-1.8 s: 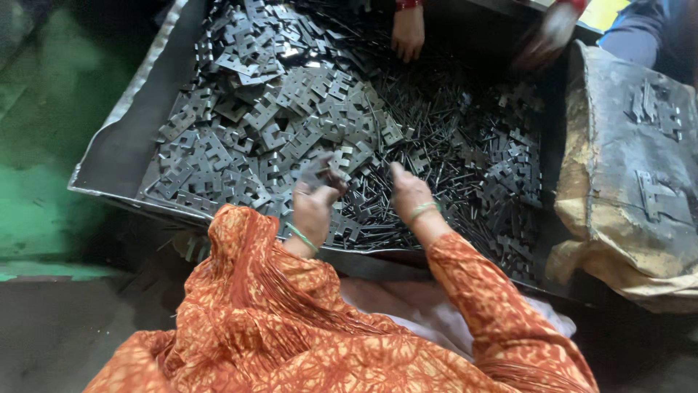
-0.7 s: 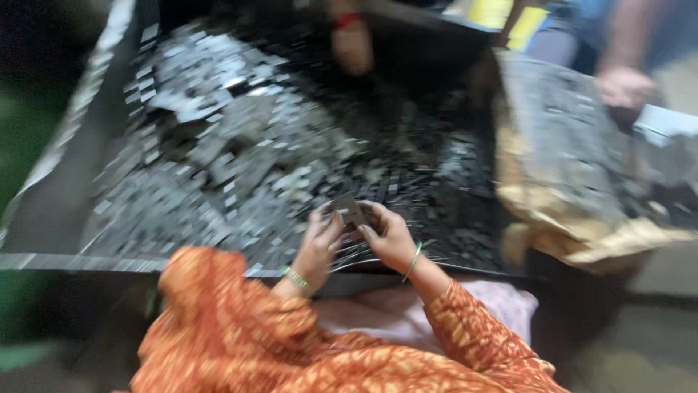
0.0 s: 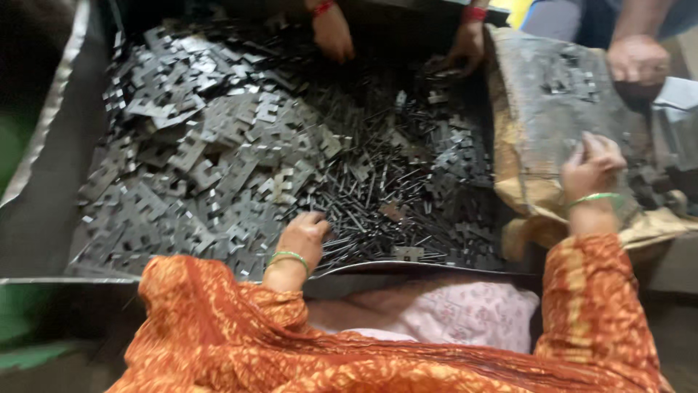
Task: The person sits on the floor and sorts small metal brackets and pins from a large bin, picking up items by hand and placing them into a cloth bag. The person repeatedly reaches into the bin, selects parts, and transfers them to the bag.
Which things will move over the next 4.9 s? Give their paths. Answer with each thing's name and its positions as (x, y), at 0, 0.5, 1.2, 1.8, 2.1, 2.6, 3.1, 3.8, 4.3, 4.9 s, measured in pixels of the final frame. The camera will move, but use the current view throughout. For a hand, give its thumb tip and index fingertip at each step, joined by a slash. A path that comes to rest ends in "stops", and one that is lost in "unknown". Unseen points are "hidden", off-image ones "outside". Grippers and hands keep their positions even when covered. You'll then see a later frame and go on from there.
notched metal hinge: hidden (249, 205) (276, 212) (298, 217) (294, 218) (329, 243) (526, 160) (623, 145) (607, 159) (607, 159)
left hand: (319, 234)/(326, 228) (267, 191)/(278, 180) (317, 237)/(319, 232) (312, 212)/(308, 205) (312, 213)/(306, 204) (311, 209)/(336, 217) (273, 247)/(280, 222) (271, 225)/(274, 213) (207, 195)/(229, 197) (319, 216)/(319, 217)
right hand: (564, 139)/(567, 131) (403, 207)/(398, 193) (356, 218)/(343, 206) (363, 211)/(353, 200) (367, 211)/(359, 204) (335, 252)/(331, 235) (522, 162)/(522, 151) (609, 137)/(608, 126) (385, 182)/(371, 173) (389, 198)/(390, 195)

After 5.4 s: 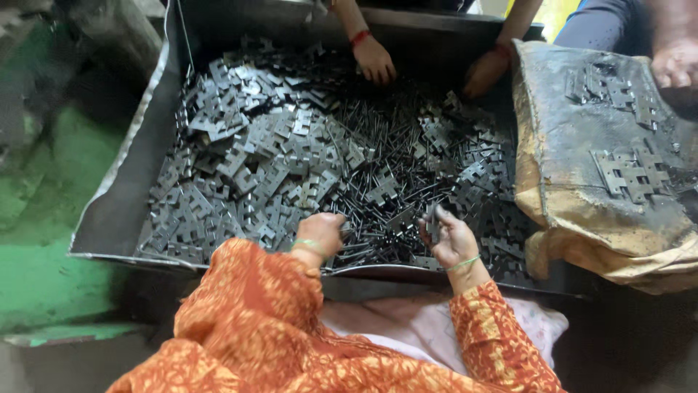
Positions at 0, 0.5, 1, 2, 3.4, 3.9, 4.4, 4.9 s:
notched metal hinge: (433, 223) (397, 217) (420, 216) (619, 180) stops
notched metal hinge: hidden hidden hidden hidden (431, 208) (399, 209) (565, 154) (575, 151)
left hand: (340, 230)/(340, 227) (336, 216)/(334, 211) (334, 237)/(315, 220) (339, 228)/(340, 221) (326, 182)/(338, 189) (382, 225)/(382, 220) (351, 259)/(354, 250) (318, 193)/(309, 182)
right hand: (439, 205)/(434, 202) (398, 227)/(399, 203) (428, 222)/(419, 201) (456, 210)/(453, 200) (437, 213)/(435, 196) (413, 221)/(409, 210) (569, 152)/(574, 151) (428, 260)/(435, 234)

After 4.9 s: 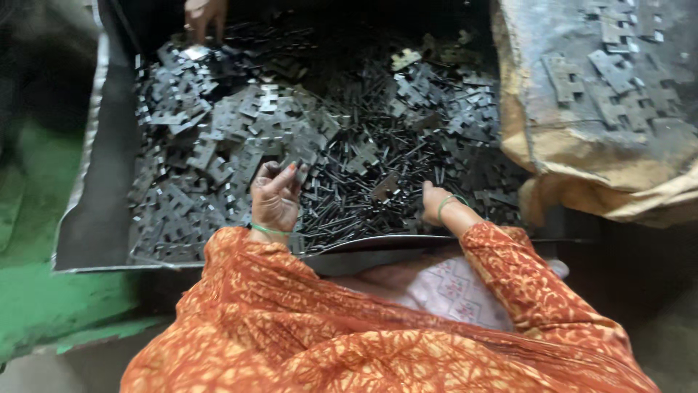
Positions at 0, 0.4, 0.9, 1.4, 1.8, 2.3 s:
notched metal bracket: (290, 171) (355, 184) (359, 194) (337, 181) (336, 183) (364, 202)
notched metal bracket: hidden (441, 185) (443, 175) (444, 177) (423, 176) (387, 193)
left hand: (294, 168)/(283, 157) (361, 184)/(352, 182) (349, 205)/(361, 190) (347, 177)/(349, 175) (352, 186)/(353, 175) (359, 200)/(385, 196)
right hand: (423, 217)/(428, 190) (437, 193)/(438, 178) (450, 169)/(447, 159) (451, 168)/(448, 161) (436, 188)/(420, 184) (385, 223)/(373, 190)

